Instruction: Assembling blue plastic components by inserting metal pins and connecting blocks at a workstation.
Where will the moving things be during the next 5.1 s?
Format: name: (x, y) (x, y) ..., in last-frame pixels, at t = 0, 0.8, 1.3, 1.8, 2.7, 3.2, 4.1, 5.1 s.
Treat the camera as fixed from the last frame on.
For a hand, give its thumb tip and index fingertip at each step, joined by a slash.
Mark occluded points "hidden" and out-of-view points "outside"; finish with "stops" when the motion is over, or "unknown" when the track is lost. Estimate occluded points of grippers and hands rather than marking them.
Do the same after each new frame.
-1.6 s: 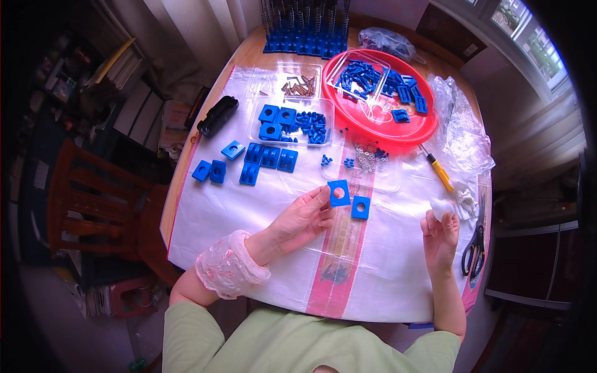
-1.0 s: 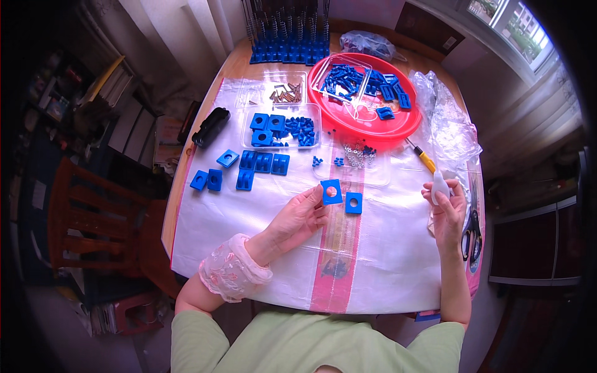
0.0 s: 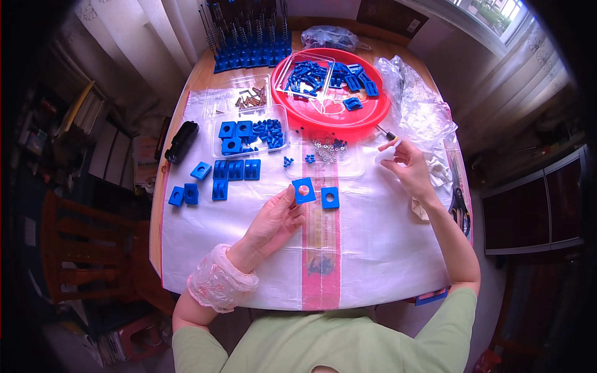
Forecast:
blue plastic plate with round hole: (303, 190) (304, 191) (304, 191) (304, 190) (303, 191) (307, 193) (310, 197) (321, 208)
left hand: (290, 183)/(306, 192) (291, 183)/(306, 193) (289, 184)/(306, 193) (289, 183)/(305, 192) (291, 185)/(308, 190) (290, 188)/(313, 191) (294, 190)/(315, 195) (326, 221)/(322, 205)
right hand: (385, 163)/(387, 151) (380, 164)/(381, 153) (379, 165)/(378, 156) (388, 164)/(396, 139) (327, 220)/(326, 185) (315, 231)/(315, 183) (311, 215)/(305, 182) (338, 218)/(329, 202)

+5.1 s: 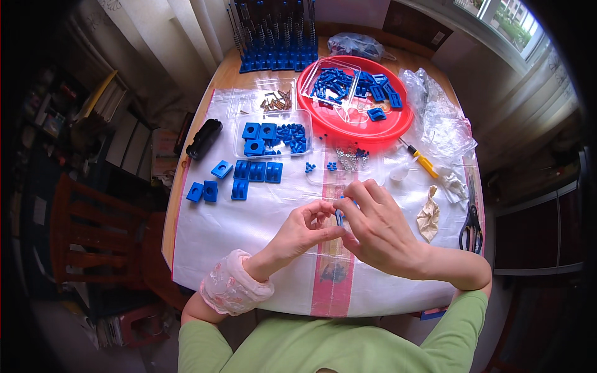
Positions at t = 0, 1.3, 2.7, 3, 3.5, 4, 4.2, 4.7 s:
blue plastic plate with round hole: (340, 216) (358, 206) (340, 215) stops
blue ribbed plastic block: (240, 190) (239, 188) (336, 216) stops
left hand: (343, 230)/(341, 213) (244, 188)/(228, 187) (329, 211)/(346, 211) stops
right hand: (355, 227)/(349, 210) (365, 221)/(366, 193) (350, 228)/(347, 201) stops

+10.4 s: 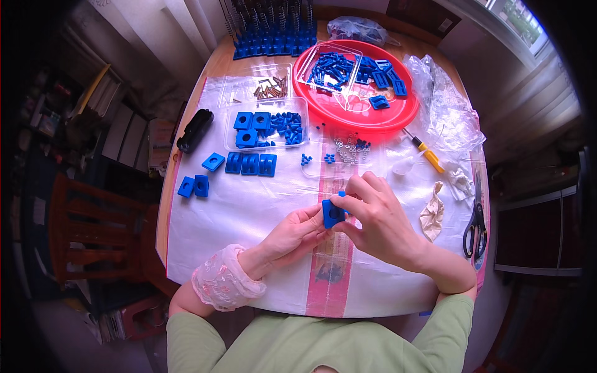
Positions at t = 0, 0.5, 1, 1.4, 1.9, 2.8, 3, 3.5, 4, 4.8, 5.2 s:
blue plastic plate with round hole: (333, 214) (334, 213) (335, 213) (334, 216) (332, 219) (331, 220) (331, 220) (330, 217) (330, 216) (344, 234) (347, 238)
blue ribbed plastic block: (330, 214) (331, 213) (331, 213) (331, 215) (329, 218) (330, 219) (330, 220) (330, 217) (330, 216) (344, 234) (346, 236)
left hand: (324, 211)/(340, 206) (324, 211)/(339, 202) (325, 210)/(341, 202) (326, 217)/(339, 206) (326, 219)/(337, 209) (323, 217)/(336, 211) (323, 216)/(337, 213) (321, 215)/(335, 210) (322, 213)/(336, 210) (338, 232)/(352, 222) (340, 237)/(355, 225)
right hand: (345, 225)/(341, 206) (346, 225)/(340, 204) (346, 227)/(341, 203) (344, 232)/(341, 207) (341, 235)/(340, 210) (341, 234)/(341, 211) (340, 234)/(341, 212) (355, 217)/(357, 174) (399, 184)/(403, 164) (354, 231)/(348, 226) (356, 236)/(351, 230)

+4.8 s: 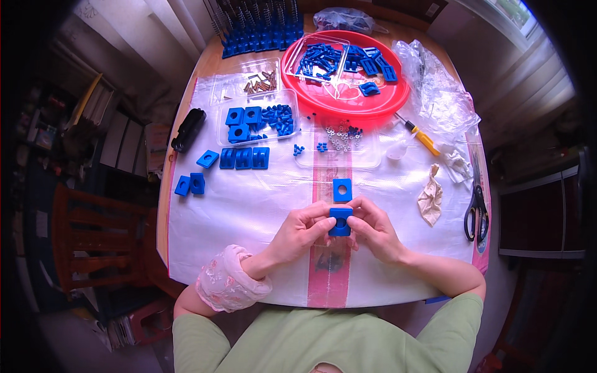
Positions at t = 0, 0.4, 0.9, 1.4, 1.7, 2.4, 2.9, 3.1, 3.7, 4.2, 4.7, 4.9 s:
blue plastic plate with round hole: (340, 222) (343, 225) (343, 223) (344, 223) (343, 223) (344, 222) (330, 205) (330, 206) (337, 216) (335, 213) (332, 209) (332, 208)
blue ribbed plastic block: (340, 222) (343, 224) (343, 221) (343, 222) (343, 222) (344, 220) (330, 205) (330, 206) (337, 216) (335, 213) (332, 209) (332, 208)
left hand: (334, 220)/(348, 209) (336, 225)/(351, 213) (336, 222)/(351, 209) (336, 222)/(351, 209) (336, 222)/(350, 208) (335, 222)/(349, 210) (321, 202)/(335, 193) (322, 202)/(336, 193) (331, 214)/(343, 203) (327, 211)/(341, 200) (324, 206)/(337, 197) (323, 206)/(337, 197)
right hand: (350, 218)/(344, 214) (353, 223)/(348, 217) (353, 218)/(349, 216) (352, 218)/(349, 216) (352, 218)/(347, 217) (339, 233)/(343, 215) (361, 203)/(353, 211) (360, 213)/(366, 227) (365, 197)/(370, 202) (362, 205)/(357, 211) (363, 201)/(362, 208) (364, 200)/(360, 203)

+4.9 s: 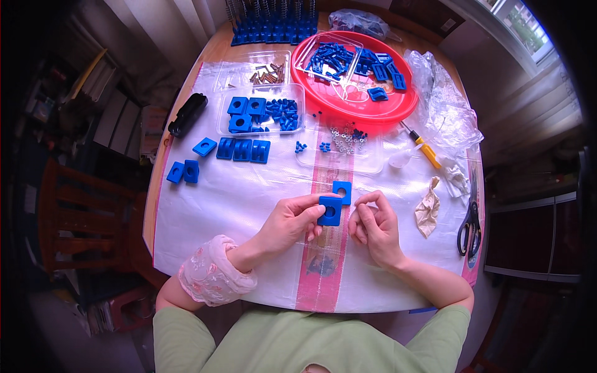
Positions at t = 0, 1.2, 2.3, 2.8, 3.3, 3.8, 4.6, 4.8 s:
blue plastic plate with round hole: (329, 211) (341, 228) (337, 224) stops
blue ribbed plastic block: (329, 211) (342, 224) stops
left hand: (321, 208)/(335, 200) (332, 228)/(349, 215) (330, 217)/(344, 211) (331, 216)/(344, 209) (332, 229)/(344, 207) stops
right hand: (364, 205)/(359, 208) (346, 227)/(341, 220) (345, 230)/(341, 219) (347, 224)/(342, 218) (341, 231)/(344, 217) (345, 230)/(347, 218) (349, 223)/(350, 221) (349, 222)/(350, 221)

